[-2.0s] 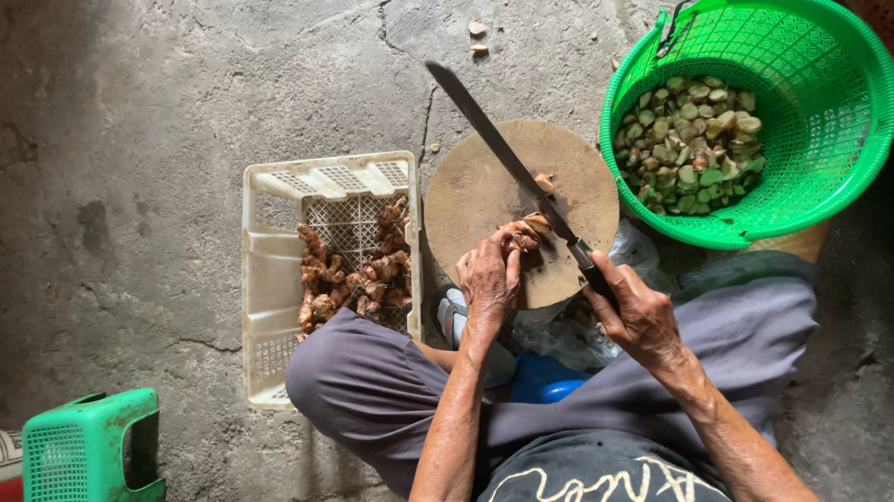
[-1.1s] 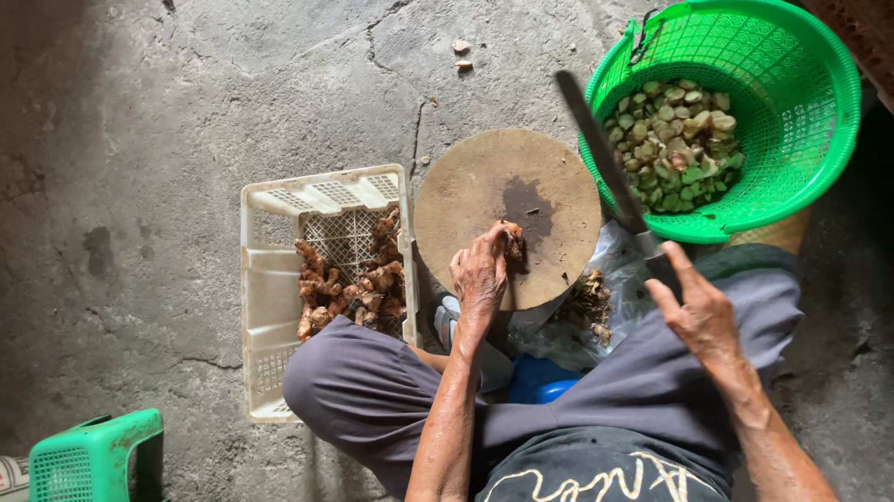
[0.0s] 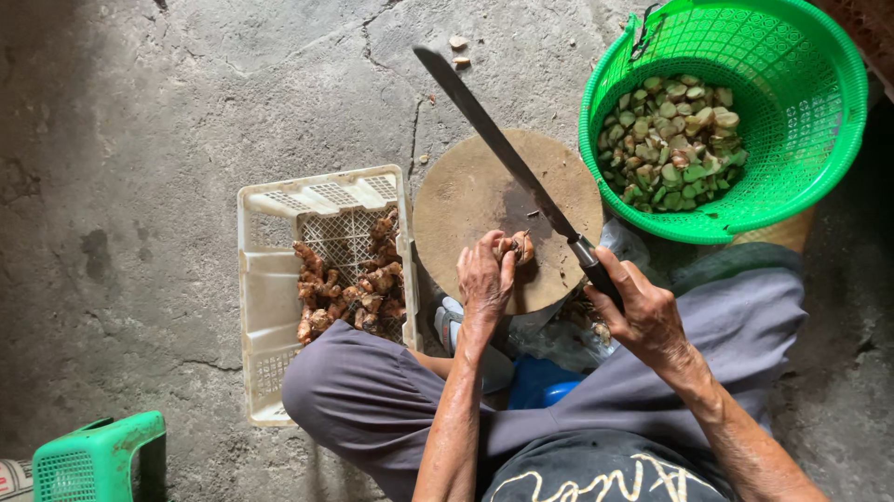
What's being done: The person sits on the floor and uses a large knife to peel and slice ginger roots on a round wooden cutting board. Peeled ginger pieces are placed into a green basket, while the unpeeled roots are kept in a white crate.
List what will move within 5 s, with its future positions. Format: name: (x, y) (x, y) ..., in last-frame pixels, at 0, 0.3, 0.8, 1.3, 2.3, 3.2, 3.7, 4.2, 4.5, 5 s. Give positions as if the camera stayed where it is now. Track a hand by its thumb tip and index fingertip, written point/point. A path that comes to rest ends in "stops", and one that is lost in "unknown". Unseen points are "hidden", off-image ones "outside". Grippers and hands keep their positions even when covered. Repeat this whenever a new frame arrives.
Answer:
large black-handled knife: (522, 176) (519, 222) (516, 226) (519, 214) (533, 211) (632, 181) (518, 202) (514, 184) (519, 223) (513, 231)
right hand: (593, 295)/(604, 251) (576, 300)/(576, 256) (580, 307)/(577, 265) (581, 304)/(581, 262) (587, 301)/(594, 258) (661, 274)/(681, 230) (586, 299)/(587, 257) (589, 297)/(596, 256) (580, 302)/(578, 260) (581, 311)/(577, 269)

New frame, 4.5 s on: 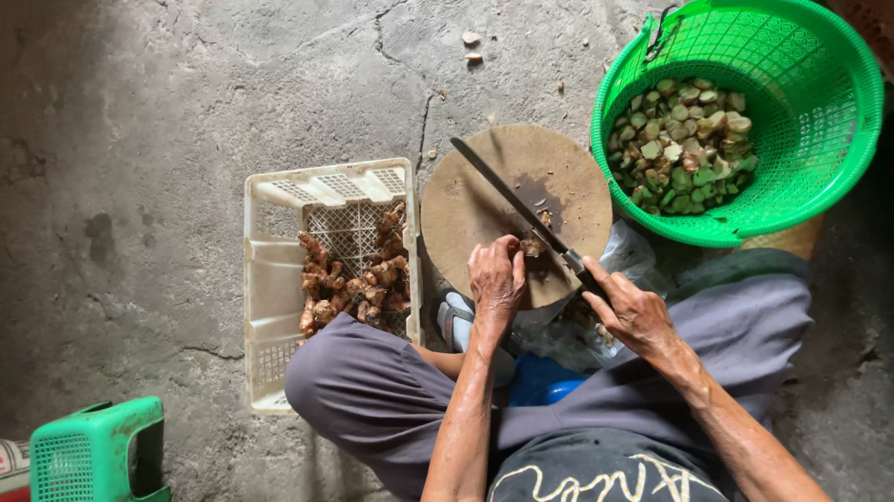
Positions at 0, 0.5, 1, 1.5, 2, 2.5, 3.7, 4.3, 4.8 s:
large black-handled knife: (528, 215) (521, 223) (530, 211) (520, 216) (518, 224) (509, 228) (645, 213) (554, 220) (559, 209)
left hand: (522, 250)/(516, 238) (524, 257)/(518, 241) (520, 255)/(514, 240) (525, 253)/(516, 238) (524, 255)/(515, 240) (522, 258)/(511, 240) (511, 268)/(509, 262) (498, 309)/(495, 301) (264, 345)/(270, 340)
right hand: (586, 296)/(587, 254) (587, 305)/(585, 263) (583, 291)/(585, 247) (581, 295)/(577, 255) (578, 303)/(574, 261) (576, 305)/(570, 266) (677, 318)/(686, 280) (614, 309)/(620, 265) (613, 291)/(621, 255)

